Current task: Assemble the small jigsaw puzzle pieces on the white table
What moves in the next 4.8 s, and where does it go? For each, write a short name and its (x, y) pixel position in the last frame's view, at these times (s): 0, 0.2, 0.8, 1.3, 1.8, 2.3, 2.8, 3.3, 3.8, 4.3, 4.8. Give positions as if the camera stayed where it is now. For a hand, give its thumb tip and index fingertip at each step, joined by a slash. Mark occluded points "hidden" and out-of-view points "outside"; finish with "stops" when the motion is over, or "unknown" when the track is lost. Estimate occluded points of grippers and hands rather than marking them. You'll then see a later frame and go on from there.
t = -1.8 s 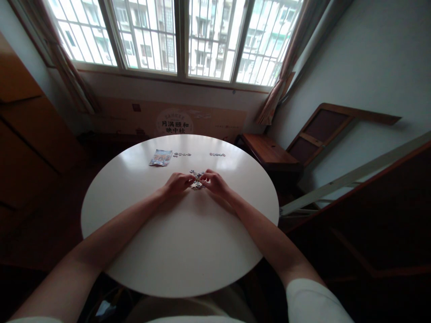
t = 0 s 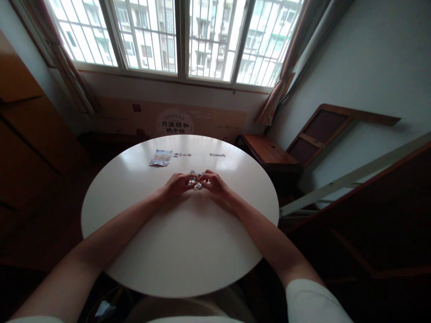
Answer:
small jigsaw piece: (197, 179) (197, 178) (198, 178) (198, 178) (198, 177) (210, 173) (215, 174) hidden hidden hidden hidden
right hand: (200, 182)/(199, 182) (200, 182)/(199, 182) (201, 181)/(200, 181) (202, 180)/(200, 181) (201, 180)/(200, 181) (211, 173)/(211, 175) (216, 174)/(218, 176) (209, 172)/(213, 170) (206, 161)/(211, 160) (206, 161)/(211, 159) (210, 160)/(211, 159)

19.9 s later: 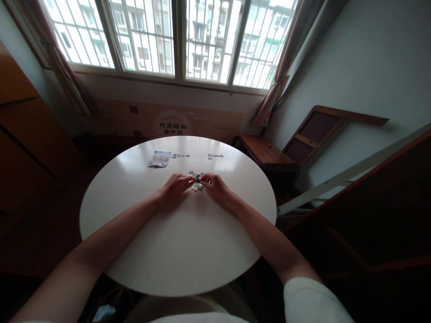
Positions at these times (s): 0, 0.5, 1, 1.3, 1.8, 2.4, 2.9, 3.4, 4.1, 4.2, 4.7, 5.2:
small jigsaw piece: (197, 179) (197, 179) (197, 179) (197, 179) (197, 179) (179, 169) (177, 172) hidden hidden hidden hidden hidden
left hand: (194, 183)/(195, 182) (194, 183)/(196, 182) (194, 183)/(195, 183) (194, 183)/(194, 183) (194, 183)/(194, 183) (176, 170)/(176, 171) (176, 172)/(174, 172) (182, 174)/(179, 177) (188, 172)/(183, 167) (188, 170)/(183, 166) (188, 165)/(181, 161) (188, 165)/(180, 160)

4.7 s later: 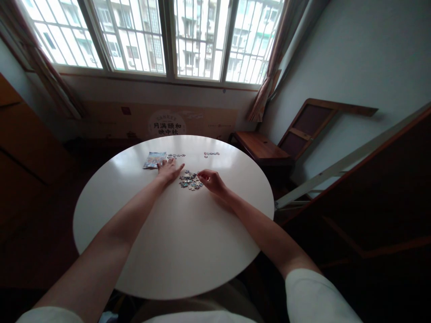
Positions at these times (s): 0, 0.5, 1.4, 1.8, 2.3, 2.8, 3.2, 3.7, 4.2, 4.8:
left hand: (184, 165)/(177, 161) (184, 165)/(176, 160) (184, 164)/(176, 159) (182, 168)/(182, 167) (185, 184)/(184, 181) stops
right hand: (199, 177)/(197, 177) (199, 177)/(197, 178) (199, 177)/(197, 178) (205, 173)/(203, 168) (206, 181)/(205, 180) (206, 180)/(204, 176) (206, 180)/(204, 176) (206, 181)/(204, 176) (205, 181)/(203, 177) (202, 179)/(199, 177)

